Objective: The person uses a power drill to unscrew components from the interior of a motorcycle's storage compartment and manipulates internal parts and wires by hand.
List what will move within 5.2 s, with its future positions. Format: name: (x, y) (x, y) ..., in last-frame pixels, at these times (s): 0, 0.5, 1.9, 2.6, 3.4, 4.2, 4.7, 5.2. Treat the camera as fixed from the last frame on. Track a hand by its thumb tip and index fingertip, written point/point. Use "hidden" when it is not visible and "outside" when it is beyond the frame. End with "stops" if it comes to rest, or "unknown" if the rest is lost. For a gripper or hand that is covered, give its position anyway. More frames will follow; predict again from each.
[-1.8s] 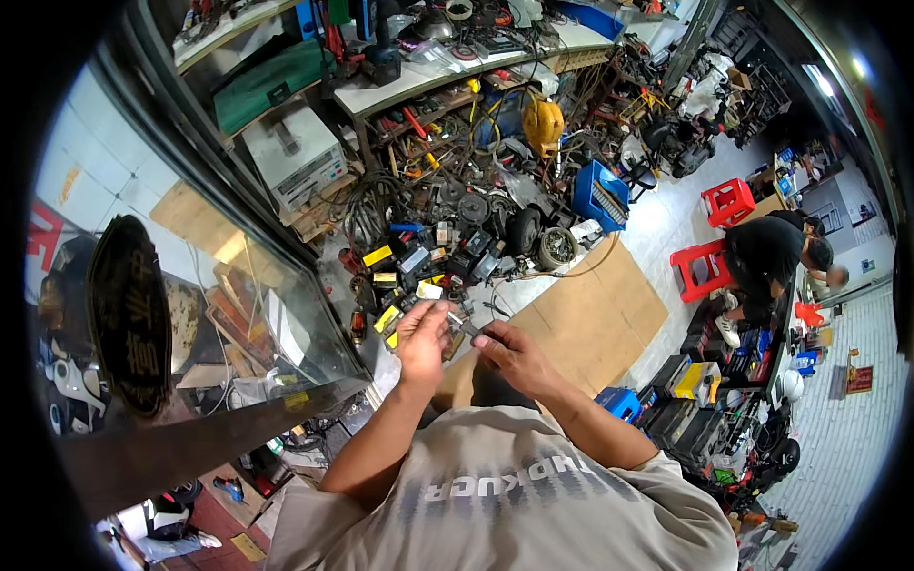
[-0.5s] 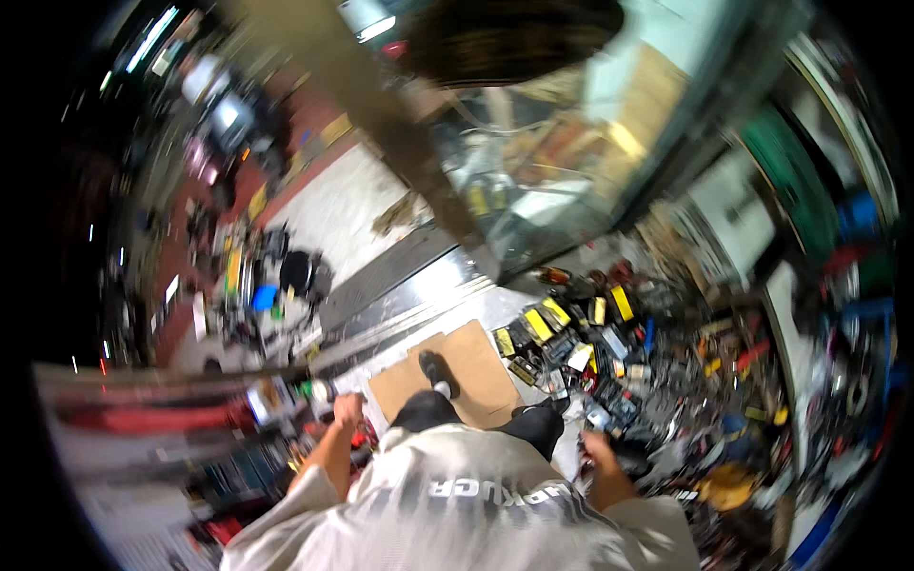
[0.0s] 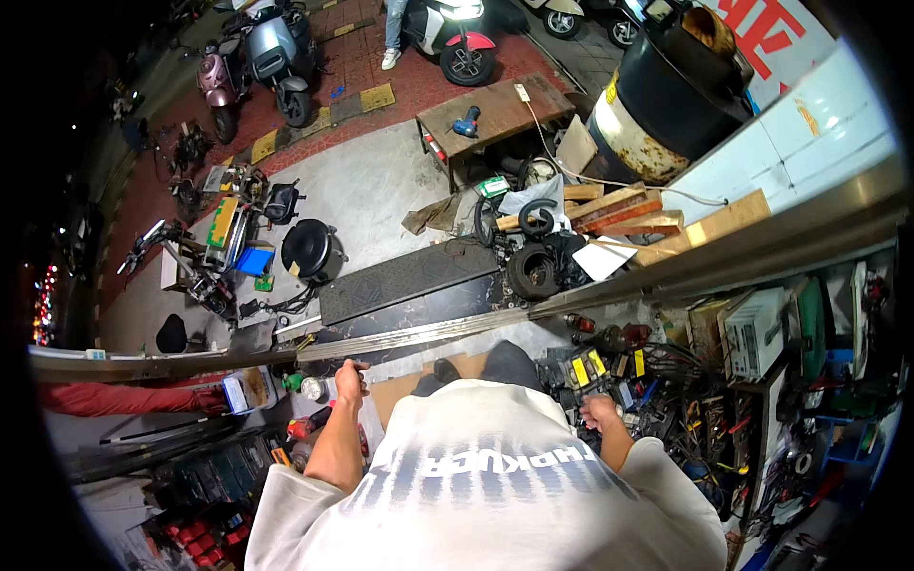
blue cordless drill: (467, 123) (467, 123) (464, 131) (392, 12) (344, 5) outside outside outside
left hand: (356, 362)/(368, 365) (323, 350)/(323, 353) (284, 123)/(280, 133) (365, 27)/(369, 29) (335, 3)/(339, 4) outside outside outside
right hand: (584, 397)/(582, 401) (508, 274)/(512, 281) (465, 133)/(482, 134) (390, 14)/(395, 8) (350, 6)/(352, 2) outside outside outside

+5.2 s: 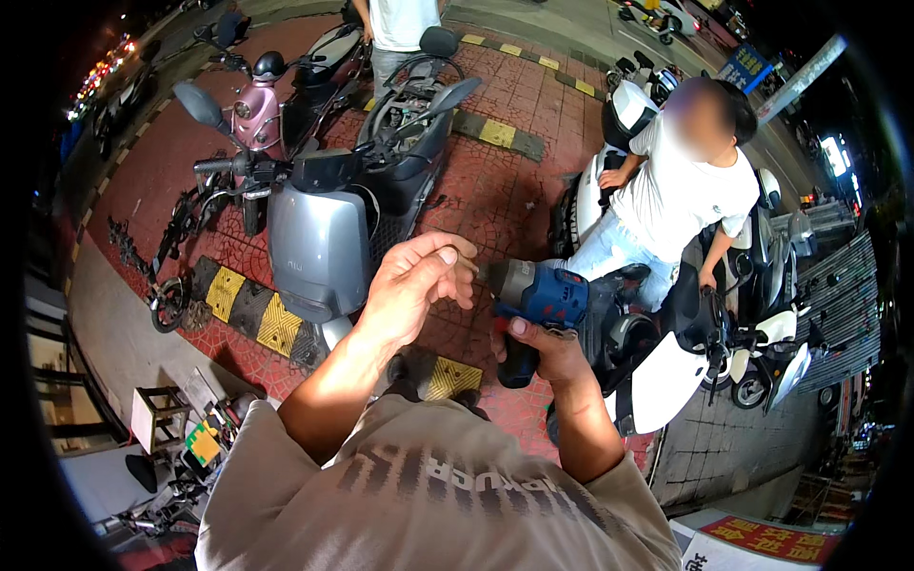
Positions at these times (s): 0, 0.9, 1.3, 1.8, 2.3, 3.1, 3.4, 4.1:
blue cordless drill: (537, 300) (572, 313) (580, 323) (583, 334) (607, 342) (595, 190) (560, 108) (418, 103)
metal socket bit: (468, 264) (516, 284) (531, 294) (537, 303) (565, 313) hidden hidden hidden
left hand: (450, 251)/(470, 251) (527, 300)/(530, 273) (540, 308)/(540, 290) (538, 311)/(552, 289) (570, 298)/(545, 328) (511, 154)/(501, 178) (446, 175)/(444, 182) (432, 158)/(428, 171)
right hand: (511, 327)/(505, 306) (560, 337)/(530, 324) (567, 346)/(540, 334) (569, 354)/(548, 333) (593, 361)/(572, 349) (578, 197)/(571, 197) (549, 125)/(553, 115) (432, 99)/(424, 95)

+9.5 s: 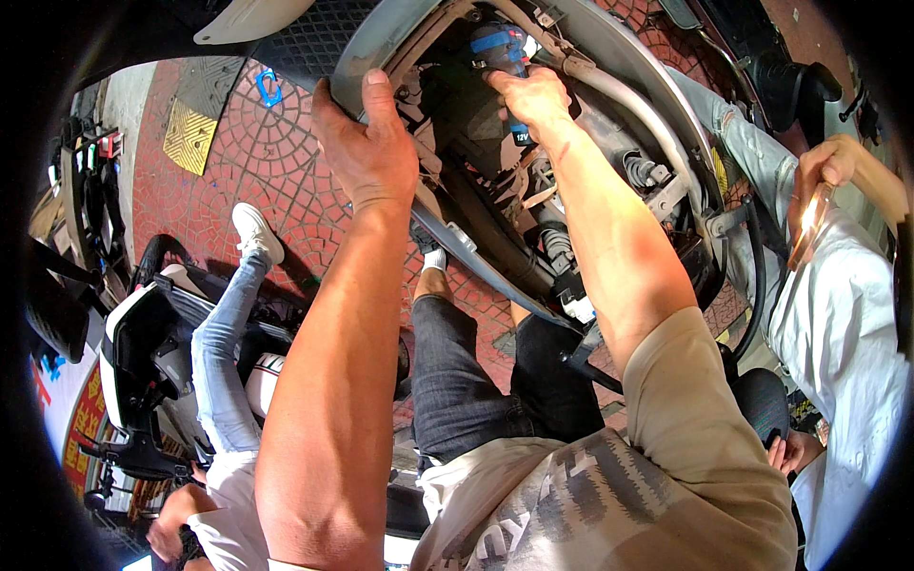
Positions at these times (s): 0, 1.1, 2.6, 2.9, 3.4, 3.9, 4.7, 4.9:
blue cordless drill: (500, 51) (504, 67) (506, 118) (625, 183) (723, 302) (700, 357) (664, 313) (628, 267)
metal socket bit: hidden hidden hidden (549, 112) (603, 213) hidden hidden hidden
left hand: (379, 74)/(325, 82) (375, 79)/(326, 84) (514, 59)/(516, 72) (532, 96)/(549, 109) (474, 136)/(559, 156) (704, 506)/(653, 510) (511, 361)/(547, 364) (409, 334)/(426, 313)
right hand: (492, 78)/(509, 91) (500, 95)/(529, 90) (540, 147)/(553, 122) (603, 230)/(599, 198) (659, 352)/(665, 301) (664, 374)/(719, 330) (627, 346)/(646, 314) (603, 316)/(612, 293)

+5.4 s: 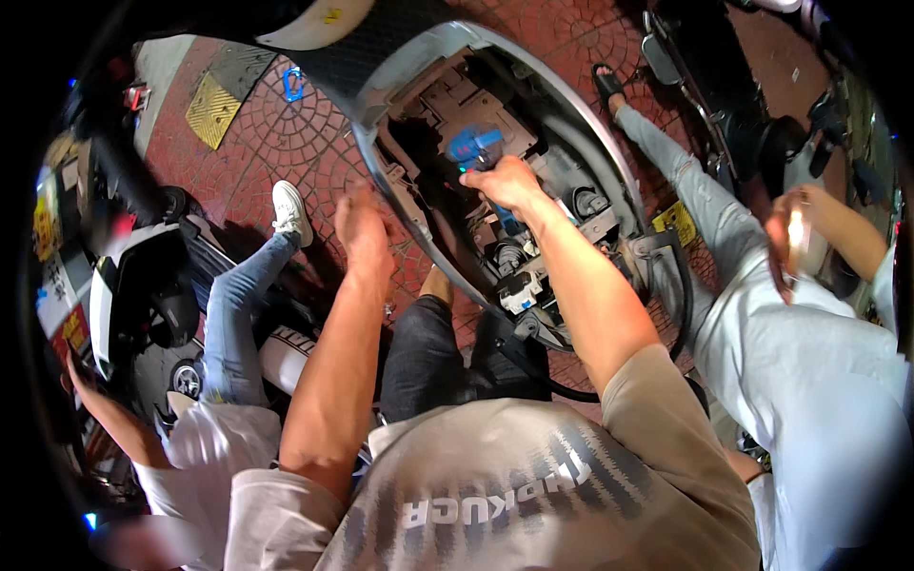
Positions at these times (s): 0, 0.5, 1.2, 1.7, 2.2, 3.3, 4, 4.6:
blue cordless drill: (477, 150) (448, 138) (418, 135) (421, 133) (448, 132) (458, 144) (559, 172) (632, 302)
metal socket bit: hidden hidden hidden hidden hidden hidden (499, 138) (577, 254)
left hand: (362, 182)/(373, 188) (352, 117)/(350, 128) (354, 104)/(349, 119) (355, 94)/(345, 113) (358, 99)/(346, 112) (411, 160)/(404, 143) (482, 156)/(480, 132) (547, 265)/(523, 263)
right hand: (466, 179)/(483, 185) (452, 169)/(459, 167) (446, 160)/(454, 157) (453, 149)/(459, 151) (441, 161)/(444, 162) (442, 168)/(444, 169) (532, 192)/(530, 191) (610, 338)/(577, 315)

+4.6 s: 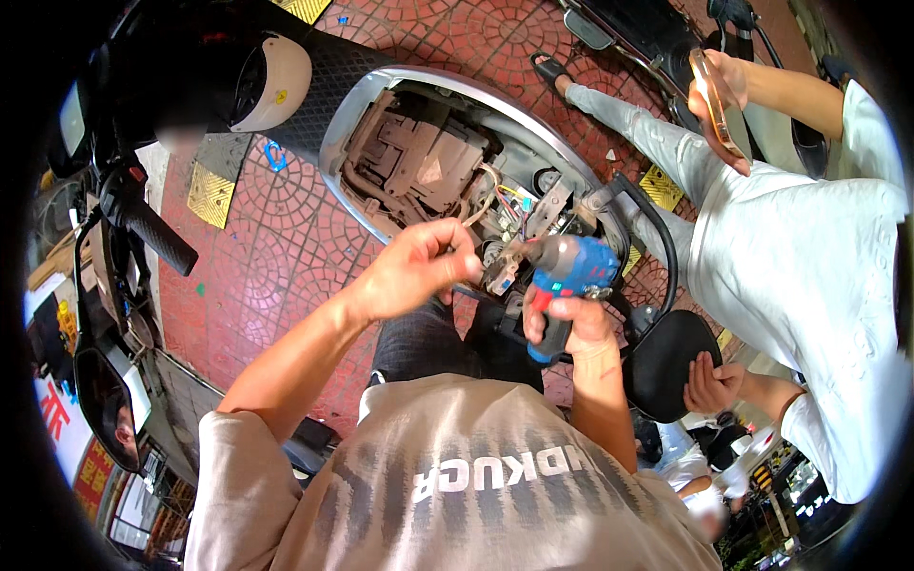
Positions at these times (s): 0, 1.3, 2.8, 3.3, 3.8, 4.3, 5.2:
blue cordless drill: (571, 271) (580, 222) (580, 220) (577, 216) (582, 217) (597, 224) (591, 218)
metal socket bit: (514, 247) (541, 182) (539, 177) (540, 175) (544, 178) (576, 191) (567, 183)
metal battery hold-down bracket: (407, 154) (395, 153) (466, 152) (308, 266) (296, 207) (309, 101) hidden
left hand: (477, 266)/(464, 269) (396, 183)/(376, 172) (455, 183)/(470, 165) (277, 316)/(282, 251) (315, 233)/(317, 218) (336, 137)/(335, 120) (314, 134)/(312, 126)
right hand: (557, 305)/(531, 294) (558, 233)/(552, 228) (553, 231)/(547, 225) (554, 225)/(548, 219) (562, 229)/(553, 227) (575, 241)/(571, 239) (566, 232)/(560, 234)

